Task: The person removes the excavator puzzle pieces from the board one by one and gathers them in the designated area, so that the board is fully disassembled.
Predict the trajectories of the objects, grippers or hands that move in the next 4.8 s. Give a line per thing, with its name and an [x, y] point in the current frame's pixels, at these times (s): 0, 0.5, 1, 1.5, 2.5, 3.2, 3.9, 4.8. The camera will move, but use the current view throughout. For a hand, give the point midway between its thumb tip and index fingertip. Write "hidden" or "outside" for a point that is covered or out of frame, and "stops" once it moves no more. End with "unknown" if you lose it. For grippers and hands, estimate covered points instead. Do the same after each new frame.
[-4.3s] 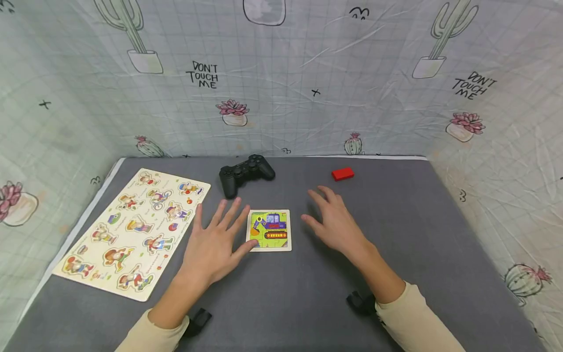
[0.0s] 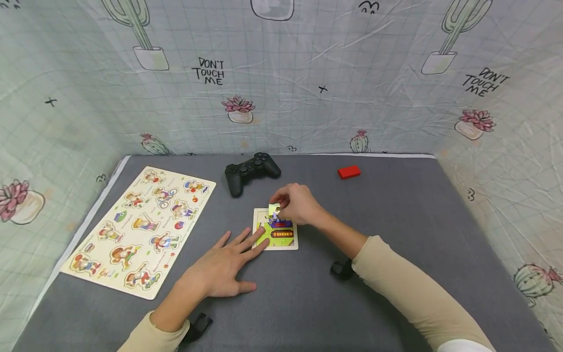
green puzzle piece with excavator arm joint: [274, 210] [289, 206] [301, 205] stops
right hand: [274, 210] [287, 207] [300, 205] [305, 207] [304, 208] [298, 206] [274, 215] [271, 218]

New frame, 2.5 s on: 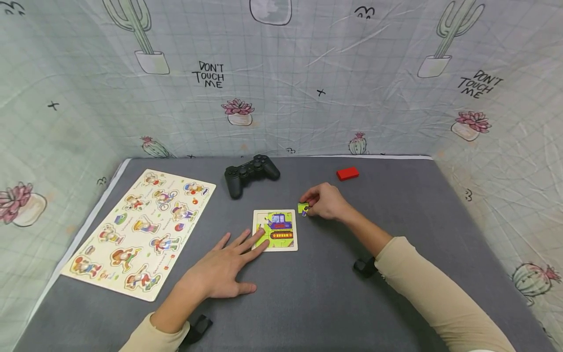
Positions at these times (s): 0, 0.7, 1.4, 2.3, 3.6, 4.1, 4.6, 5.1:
puzzle piece with excavator cab front: [275, 218] [275, 218] [275, 218] [273, 218] [273, 218] [274, 218] [279, 215] [290, 212]
right hand: [303, 209] [297, 207] [274, 216] [270, 219] [270, 219] [272, 218] [276, 217] [286, 214]

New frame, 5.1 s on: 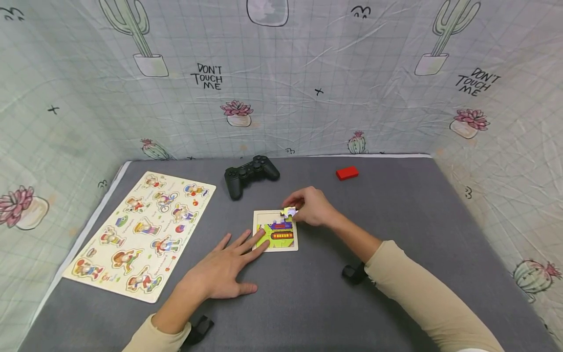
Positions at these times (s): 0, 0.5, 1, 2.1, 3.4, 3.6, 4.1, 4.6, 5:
puzzle piece with excavator cab front: [289, 212] [300, 209] [312, 206] [318, 207] [318, 207] [318, 207] hidden hidden hidden
right hand: [286, 214] [298, 209] [309, 207] [318, 208] [316, 208] [315, 206] [303, 207] [289, 214] [283, 218]

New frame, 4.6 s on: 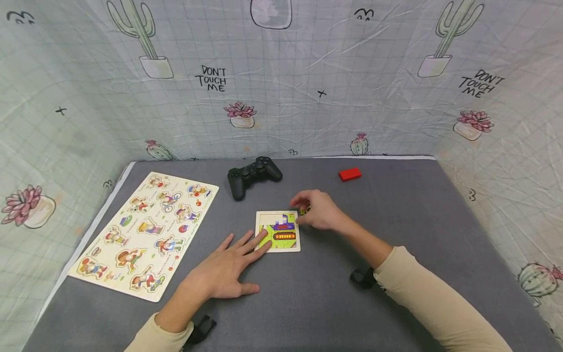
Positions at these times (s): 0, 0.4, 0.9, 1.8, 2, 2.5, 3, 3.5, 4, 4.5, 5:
green puzzle piece with cab rear: [290, 218] [290, 218] [290, 218] [290, 219] [290, 219] [289, 217] [288, 217] [292, 215] [298, 212] [306, 210] [316, 208]
right hand: [292, 215] [285, 219] [284, 221] [284, 222] [284, 222] [282, 223] [282, 223] [285, 219] [293, 216] [301, 213] [312, 210]

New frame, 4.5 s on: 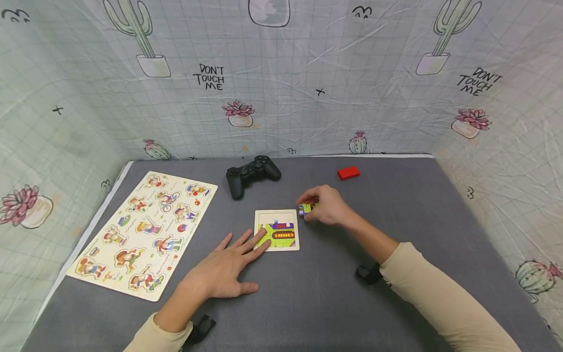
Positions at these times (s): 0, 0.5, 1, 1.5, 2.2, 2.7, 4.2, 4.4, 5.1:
green puzzle piece with cab rear: [305, 209] [315, 206] [327, 205] [335, 206] stops
right hand: [300, 212] [311, 209] [323, 208] [332, 209] [332, 210] [333, 209] [284, 219] [274, 223] [264, 230]

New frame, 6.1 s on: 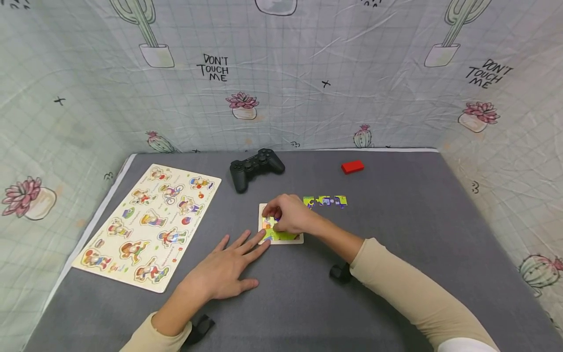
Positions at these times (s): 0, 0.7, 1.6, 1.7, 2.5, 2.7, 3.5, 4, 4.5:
green puzzle piece with orange bucket: [269, 224] [268, 224] [269, 222] [270, 221] [287, 218] [294, 218] [311, 216] stops
right hand: [267, 224] [266, 225] [267, 223] [268, 222] [285, 221] [290, 220] [309, 218] stops

